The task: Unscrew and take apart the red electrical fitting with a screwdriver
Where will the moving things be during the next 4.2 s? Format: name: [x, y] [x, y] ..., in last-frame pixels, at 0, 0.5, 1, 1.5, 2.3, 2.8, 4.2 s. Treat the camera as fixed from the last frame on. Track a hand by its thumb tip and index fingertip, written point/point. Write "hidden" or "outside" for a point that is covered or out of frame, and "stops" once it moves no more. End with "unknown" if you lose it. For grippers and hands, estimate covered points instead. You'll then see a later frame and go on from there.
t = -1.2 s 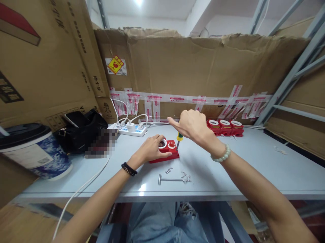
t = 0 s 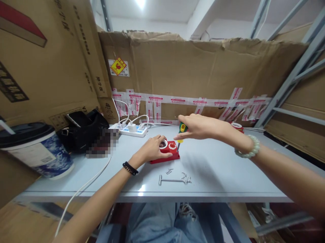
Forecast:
green and yellow screwdriver: [181, 137] [182, 137] [180, 136] [182, 137] [183, 137] [182, 137] [201, 157]
right hand: [179, 133]/[183, 129] [180, 126]/[183, 125] [179, 127]/[178, 126] [180, 130]/[178, 123] [183, 130]/[178, 118] [183, 130]/[179, 117] [176, 148]/[182, 153]

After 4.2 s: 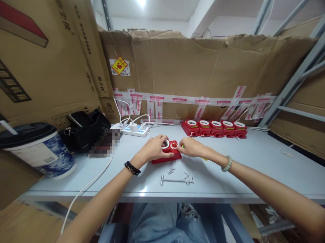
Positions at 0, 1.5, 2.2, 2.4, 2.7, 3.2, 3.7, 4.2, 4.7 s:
green and yellow screwdriver: [204, 158] [205, 159] [195, 149] [198, 147] [205, 143] [203, 145] [203, 146] stops
red fitting cover: [170, 148] [170, 147] [167, 133] [171, 127] [183, 121] [181, 125] [180, 126] [180, 128] [178, 129]
white threaded ring: [165, 144] [164, 143] [159, 134] [164, 127] [176, 119] [173, 123] [172, 123] [172, 126] [170, 128]
left hand: [173, 154]/[168, 143] [172, 156]/[170, 141] [171, 142]/[167, 122] [168, 140]/[160, 117] [171, 151]/[173, 143] [172, 147]/[176, 141] [147, 139]/[147, 139] [153, 142]/[155, 141] [153, 142]/[153, 133]
right hand: [178, 148]/[184, 154] [179, 148]/[177, 150] [175, 127]/[173, 133] [183, 124]/[181, 128] [193, 119]/[193, 124] [190, 121]/[189, 126] [190, 122]/[190, 127] [189, 123]/[188, 128] [187, 125]/[187, 130]

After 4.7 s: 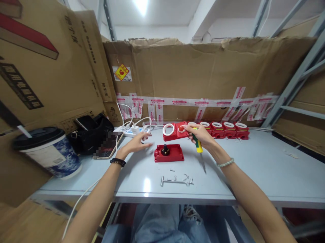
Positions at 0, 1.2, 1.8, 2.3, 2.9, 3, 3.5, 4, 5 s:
green and yellow screwdriver: [199, 148] [188, 140] [194, 138] [193, 137] [190, 138] [191, 136] [189, 138] [191, 136] [193, 136]
red fitting cover: [176, 131] [170, 126] [174, 127] [174, 127] [170, 127] [172, 126] [169, 128] [172, 126] [173, 125]
white threaded ring: [169, 130] [165, 128] [166, 127] [166, 129] [163, 130] [164, 128] [162, 132] [165, 128] [143, 147]
left hand: [153, 143]/[152, 135] [163, 121]/[167, 128] [168, 130]/[162, 121] [169, 134]/[164, 122] [157, 125]/[159, 128] [164, 130]/[160, 123] [159, 127]/[159, 128] [167, 133]/[161, 121] [144, 151]/[146, 144]
right hand: [184, 127]/[184, 131] [176, 136]/[173, 130] [179, 131]/[176, 130] [179, 132]/[177, 130] [177, 134]/[173, 131] [179, 133]/[175, 129] [176, 135]/[173, 131] [179, 133]/[176, 129] [180, 131]/[177, 129]

